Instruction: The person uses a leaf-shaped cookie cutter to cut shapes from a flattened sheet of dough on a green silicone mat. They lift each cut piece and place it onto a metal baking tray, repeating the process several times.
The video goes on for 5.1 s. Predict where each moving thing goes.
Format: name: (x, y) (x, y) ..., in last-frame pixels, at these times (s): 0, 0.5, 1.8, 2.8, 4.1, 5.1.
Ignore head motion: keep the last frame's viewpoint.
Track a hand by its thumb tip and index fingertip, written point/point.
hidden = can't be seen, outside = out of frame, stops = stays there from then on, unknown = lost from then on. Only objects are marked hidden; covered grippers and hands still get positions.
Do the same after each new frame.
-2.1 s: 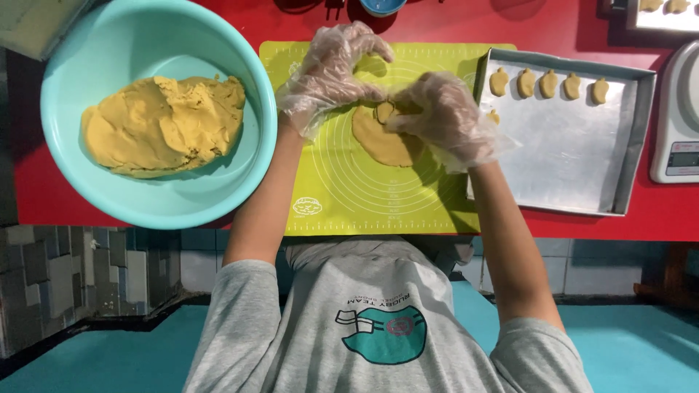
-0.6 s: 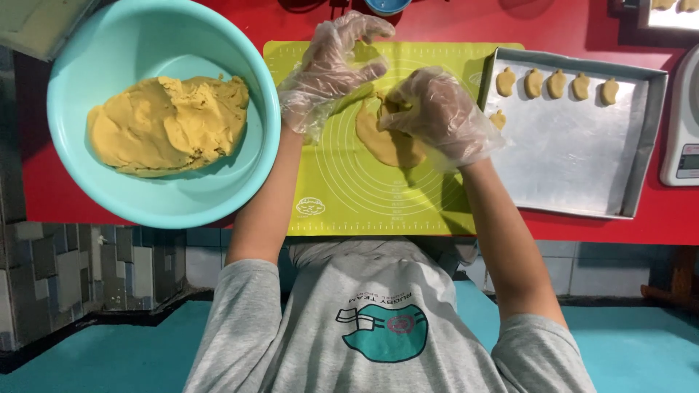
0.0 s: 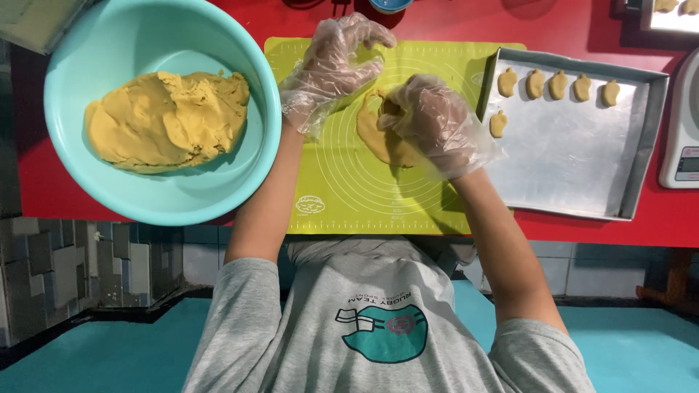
right hand: (385, 120)/(400, 110) (392, 114)/(404, 101) (393, 108)/(405, 92) (390, 116)/(406, 87) (397, 105)/(405, 105) (389, 108)/(409, 103)

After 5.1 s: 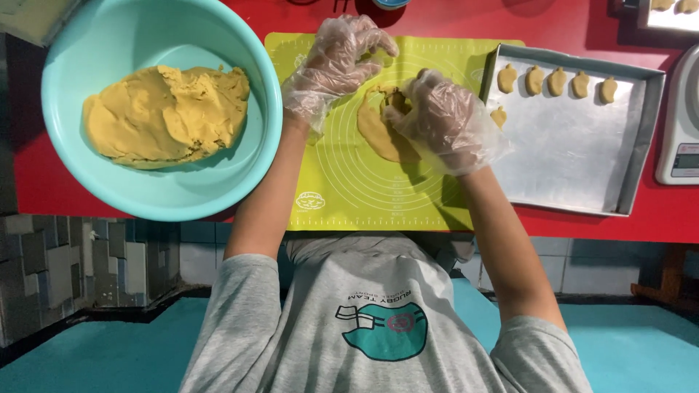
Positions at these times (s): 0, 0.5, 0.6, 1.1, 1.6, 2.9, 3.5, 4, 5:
leaf-shaped metal cookie cutter: (396, 102) (397, 100) (399, 98) (409, 90) (512, 94) (544, 116) (539, 117) (540, 117) (527, 117)
leaf-shaped dough piece: hidden hidden hidden hidden (513, 95) (545, 118) (539, 117) (540, 119) (525, 118)
left hand: (376, 58)/(392, 49) (374, 59)/(390, 49) (374, 57)/(390, 50) (375, 55)/(390, 48) (374, 58)/(393, 50) (387, 59)/(402, 48) (388, 58)/(406, 47) (401, 44)/(405, 37) (508, 146)/(528, 108)
right hand: (390, 105)/(410, 100) (388, 105)/(402, 109) (388, 103)/(402, 111) (400, 87)/(416, 114) (530, 90)/(515, 86) (546, 113)/(561, 124) (535, 114)/(555, 128) (550, 132)/(576, 113) (533, 135)/(542, 118)

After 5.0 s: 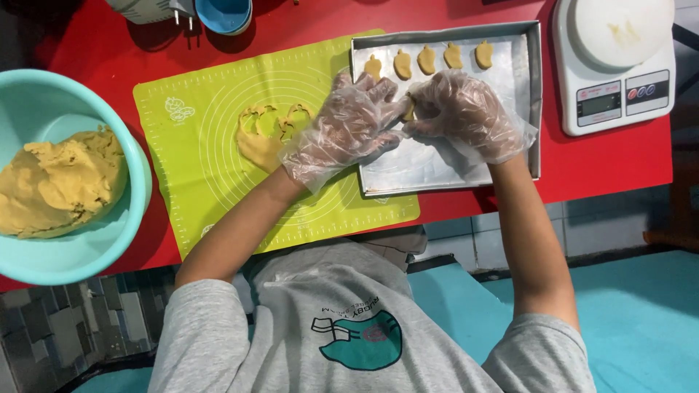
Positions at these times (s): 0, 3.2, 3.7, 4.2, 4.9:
leaf-shaped metal cookie cutter: (408, 108) (413, 102) (413, 102) (443, 116) (453, 122)
left hand: (398, 140)/(408, 99) (341, 74)/(392, 71) (396, 127)/(414, 95) (359, 100)/(335, 73) (210, 91)/(237, 70)
right hand: (410, 126)/(418, 107) (424, 103)/(425, 85) (425, 110)/(427, 85) (438, 129)/(446, 93) (427, 125)/(435, 115)

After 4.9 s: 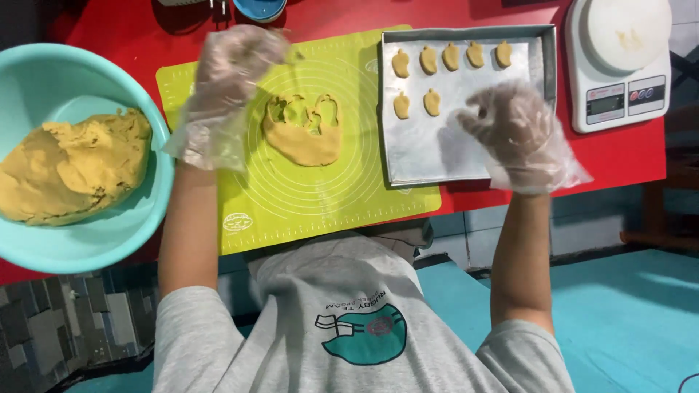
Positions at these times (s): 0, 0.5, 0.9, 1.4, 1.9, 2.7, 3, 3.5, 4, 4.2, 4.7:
leaf-shaped metal cookie cutter: (481, 111) (462, 116) (447, 119) (300, 121) (291, 137) (288, 137) (290, 136) (284, 138) (282, 136) (270, 134) (289, 130)
left hand: (262, 68)/(284, 49) (247, 35)/(247, 30) (277, 68)/(281, 66) (295, 114)/(278, 104) (217, 42)/(220, 46) (224, 64)/(241, 52) (238, 69)/(244, 50) (234, 77)/(252, 51) (212, 73)/(252, 55) (227, 62)/(221, 50) (231, 72)/(219, 63)
right hand: (457, 114)/(465, 104) (438, 112)/(442, 117) (429, 116)/(437, 111) (297, 133)/(294, 100) (287, 152)/(295, 119) (287, 153)/(282, 117) (288, 153)/(288, 114) (285, 153)/(277, 116) (286, 150)/(279, 117) (272, 154)/(271, 107) (292, 140)/(295, 120)

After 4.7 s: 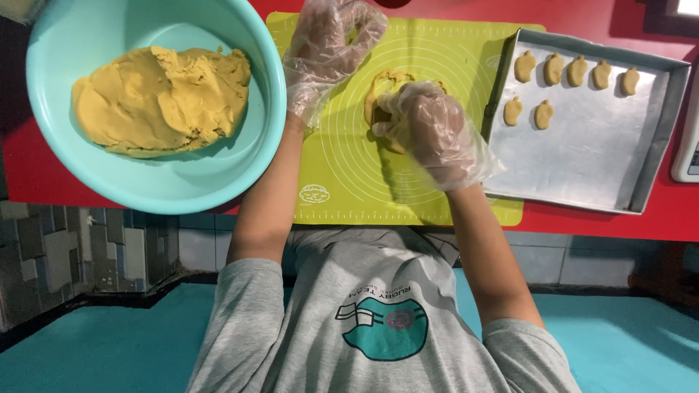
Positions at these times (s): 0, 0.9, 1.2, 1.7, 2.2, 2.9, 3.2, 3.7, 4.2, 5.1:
left hand: (359, 42)/(353, 29) (347, 50)/(378, 30) (344, 51)/(380, 36) (373, 30)/(346, 51) (373, 23)/(353, 40) stops
right hand: (383, 124)/(393, 105) (377, 126)/(394, 106) (378, 129)/(387, 115) (372, 130)/(387, 104) (425, 93)/(398, 84) (394, 89)/(394, 97) (415, 102)/(381, 99) (405, 119)/(380, 101) (412, 112)/(383, 91) (397, 140)/(374, 86)

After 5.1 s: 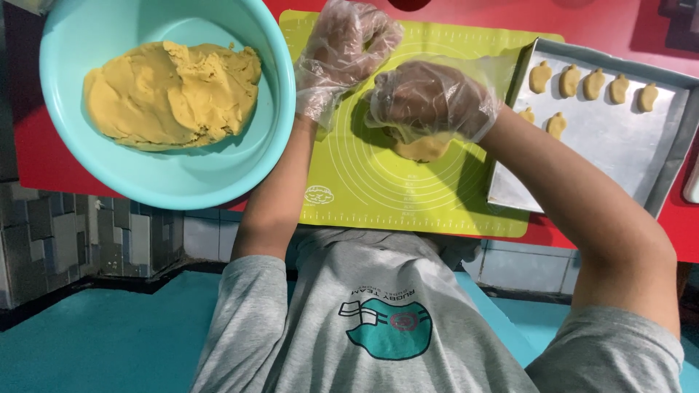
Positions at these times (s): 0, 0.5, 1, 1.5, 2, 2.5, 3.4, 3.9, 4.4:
left hand: (390, 26)/(365, 43) (394, 24)/(364, 45) (393, 24)/(362, 45) (391, 24)/(366, 41) (391, 31)/(365, 38) (390, 23)/(369, 43) (379, 44)/(393, 27) (354, 31)/(394, 23) (339, 28)/(388, 31)
right hand: (405, 146)/(385, 91) (442, 126)/(397, 82) (434, 128)/(403, 87) (447, 115)/(406, 77) (445, 112)/(407, 79) (422, 109)/(386, 101) (444, 108)/(401, 83) (436, 105)/(391, 80) (439, 99)/(415, 74)

